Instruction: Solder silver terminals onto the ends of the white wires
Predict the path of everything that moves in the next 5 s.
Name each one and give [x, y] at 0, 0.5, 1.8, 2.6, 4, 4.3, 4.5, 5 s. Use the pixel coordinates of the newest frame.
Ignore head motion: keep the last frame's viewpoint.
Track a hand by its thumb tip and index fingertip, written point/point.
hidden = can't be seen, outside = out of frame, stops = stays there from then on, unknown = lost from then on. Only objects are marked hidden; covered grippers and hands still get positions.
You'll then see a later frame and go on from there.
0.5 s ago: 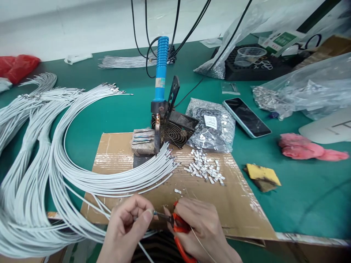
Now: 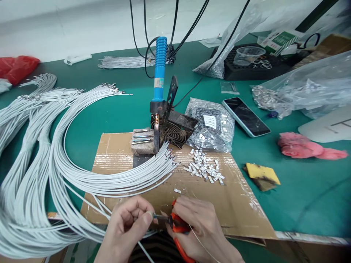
red-handled scissors: [177, 225] [174, 229] [174, 225] [213, 218] [250, 210] [268, 204] [283, 198] [331, 180]
white wire: [140, 218] [141, 220] [136, 218] [131, 215] [136, 210] [141, 207] [142, 203] [147, 197]
left hand: [155, 207]/[152, 222] [157, 204]/[157, 217] [151, 203]/[149, 218] [143, 201]/[144, 213] [149, 196]/[150, 205] [150, 191]/[151, 203] [152, 187]/[151, 199] [166, 189]/[158, 196]
right hand: [171, 209]/[186, 234] [166, 208]/[179, 235] [172, 212]/[186, 235] [185, 198]/[202, 224] [230, 200]/[242, 215] unknown

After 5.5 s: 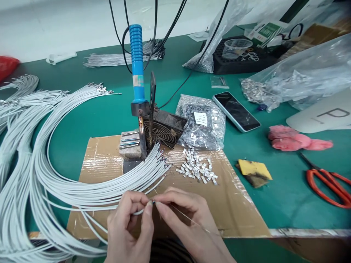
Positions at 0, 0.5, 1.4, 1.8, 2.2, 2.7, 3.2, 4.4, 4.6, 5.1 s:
white wire: [138, 213] [141, 214] [143, 218] [142, 218] [136, 210] [137, 207] [139, 206] stops
small silver terminal: [170, 195] [170, 195] [170, 195] [170, 195] [169, 195] [176, 186] [163, 204] [160, 200] stops
thin solder wire: [188, 217] [180, 231] [186, 217] [191, 210] [196, 222] [201, 213] [192, 211] [190, 217] stops
left hand: [148, 200]/[148, 210] [151, 199]/[150, 208] [152, 204]/[151, 216] [153, 202]/[150, 216] [156, 195]/[146, 206] [156, 200]/[148, 206] [157, 194]/[149, 203] [164, 193]/[150, 207] stops
right hand: [156, 202]/[149, 213] [158, 207]/[149, 208] [163, 206]/[162, 224] [181, 190]/[171, 208] [170, 193]/[167, 195] [178, 186]/[175, 187] [161, 196]/[155, 196] [162, 199]/[157, 203] [161, 202]/[157, 209] [162, 202]/[157, 207]

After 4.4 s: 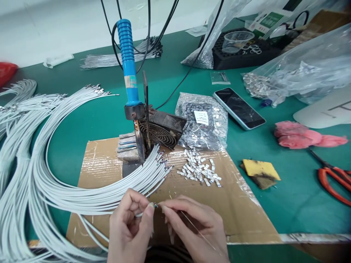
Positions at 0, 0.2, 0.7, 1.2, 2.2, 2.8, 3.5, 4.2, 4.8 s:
white wire: [140, 215] [140, 215] [140, 216] [140, 216] [137, 202] [132, 188] [130, 178] stops
small silver terminal: [160, 207] [160, 207] [160, 208] [161, 206] [158, 194] [152, 178] [148, 169] stops
thin solder wire: [192, 225] [191, 225] [193, 227] [200, 224] hidden [181, 197] [174, 188] [175, 185] [175, 185]
left hand: [163, 200]/[150, 215] [163, 200]/[149, 215] [164, 201]/[150, 215] [159, 202]/[153, 215] [155, 193]/[149, 202] [146, 178]/[142, 186] [144, 169]/[140, 176] [142, 167]/[140, 172] [137, 167]/[139, 173]
right hand: [162, 206]/[157, 210] [161, 209]/[157, 217] [162, 209]/[157, 215] [162, 201]/[159, 205] unknown

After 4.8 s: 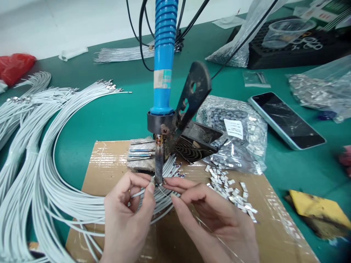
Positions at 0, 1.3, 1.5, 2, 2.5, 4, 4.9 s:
left hand: [149, 183]/[151, 191] [155, 186]/[153, 193] stops
right hand: [171, 195]/[176, 211] [169, 194]/[172, 208] [170, 194]/[173, 208] [169, 194]/[172, 208] [169, 192]/[171, 208] [168, 194]/[167, 207] [168, 192]/[170, 205]

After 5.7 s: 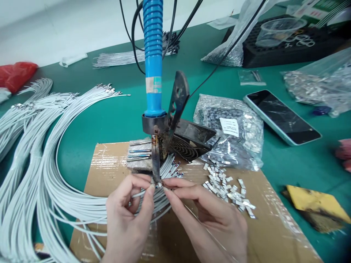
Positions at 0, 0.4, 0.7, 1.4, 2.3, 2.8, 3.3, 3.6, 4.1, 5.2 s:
white wire: [139, 194] [139, 194] [137, 195] [139, 194] [138, 194] [138, 198] outside outside hidden outside
white wire: hidden hidden hidden hidden hidden hidden [162, 246] [162, 258] hidden outside
small silver terminal: [160, 186] [160, 186] [159, 186] [159, 184] [159, 184] [160, 185] outside outside hidden outside
small silver terminal: hidden hidden hidden hidden hidden hidden hidden [210, 200] [207, 204] outside
thin solder wire: [197, 221] [195, 221] [193, 222] [193, 221] [194, 223] [195, 226] [300, 235] [265, 251] [265, 257] outside
left hand: [152, 185]/[153, 193] [151, 185]/[153, 193] [153, 186]/[153, 194] [156, 184]/[153, 191] [150, 185]/[151, 192] [153, 186]/[152, 194] [141, 239]/[147, 234] [140, 252]/[144, 256] unknown
right hand: [167, 191]/[167, 201] [166, 192]/[164, 199] [166, 192]/[164, 200] [168, 190]/[164, 199] [168, 191]/[164, 200] [169, 192]/[167, 204] [303, 213]/[256, 206] [217, 205]/[208, 203] [212, 211]/[209, 210] outside

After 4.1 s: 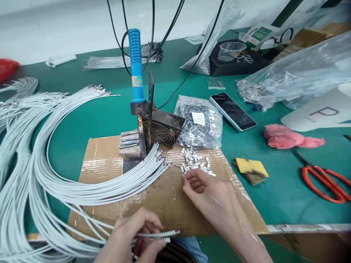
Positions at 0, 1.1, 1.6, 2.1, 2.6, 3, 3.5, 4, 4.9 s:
small silver terminal: [184, 178] [165, 212] [167, 217] [166, 210] [164, 214] [172, 205] [165, 205] stops
thin solder wire: [219, 204] [199, 220] [210, 230] [194, 232] [202, 222] [210, 220] [202, 221] [202, 221] [203, 216]
right hand: [187, 182]/[185, 182] [162, 209]/[158, 213] [164, 213]/[158, 223] [168, 209]/[160, 212] [161, 206]/[152, 208] [165, 199]/[161, 204] [166, 206]/[160, 206] [166, 204]/[160, 207] [164, 198]/[160, 205]

